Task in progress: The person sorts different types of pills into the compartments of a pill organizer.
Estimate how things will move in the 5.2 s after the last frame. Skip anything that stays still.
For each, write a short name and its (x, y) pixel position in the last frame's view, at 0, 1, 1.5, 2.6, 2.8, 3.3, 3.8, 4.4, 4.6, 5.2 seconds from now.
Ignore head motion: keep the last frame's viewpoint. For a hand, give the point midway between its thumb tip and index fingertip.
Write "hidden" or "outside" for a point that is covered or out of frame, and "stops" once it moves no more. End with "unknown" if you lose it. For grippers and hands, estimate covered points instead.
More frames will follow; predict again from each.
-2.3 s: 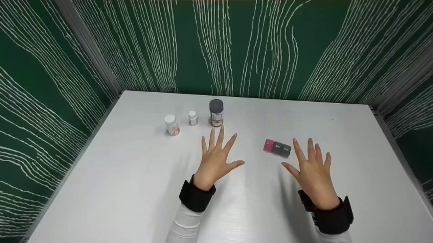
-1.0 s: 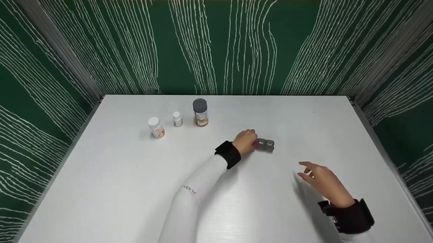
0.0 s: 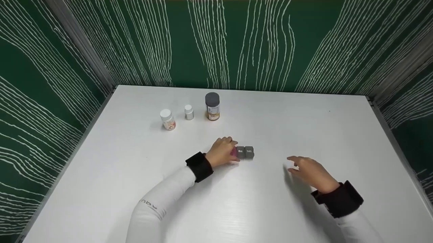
large pill bottle: (213, 111) (213, 111) (213, 111) (213, 111) (213, 111) (229, 128) (246, 171) stops
gray bottle cap with orange interior: (212, 99) (212, 99) (212, 99) (212, 98) (213, 99) (228, 113) (248, 160) stops
left hand: (246, 151) (251, 152) (251, 151) (220, 102) (221, 103) (239, 119) (258, 164) stops
right hand: (296, 163) (257, 150) (259, 138) (298, 161) (297, 162) (286, 160) (263, 159) (253, 158) (254, 158) (256, 154)

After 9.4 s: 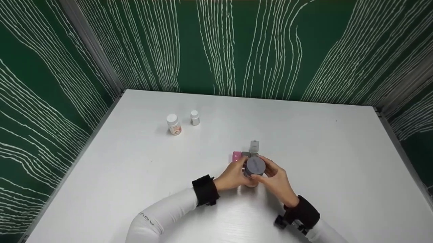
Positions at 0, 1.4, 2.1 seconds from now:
large pill bottle: (252, 178) (253, 174) (260, 159)
gray bottle cap with orange interior: (256, 166) (305, 153) (307, 155)
left hand: (264, 172) (264, 174) (272, 157)
right hand: (263, 164) (310, 149) (270, 161)

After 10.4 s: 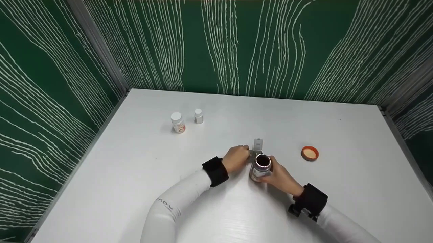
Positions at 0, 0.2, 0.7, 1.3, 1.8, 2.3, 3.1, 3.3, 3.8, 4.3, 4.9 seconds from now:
gray bottle cap with orange interior: (310, 153) (310, 153) (310, 153) (310, 153) (309, 152) (306, 150) (278, 147) (272, 150) (265, 158) stops
right hand: (267, 170) (268, 170) (281, 167) (306, 152) (313, 150) (312, 150) (285, 144) (281, 147) (277, 156) (275, 158) (272, 159)

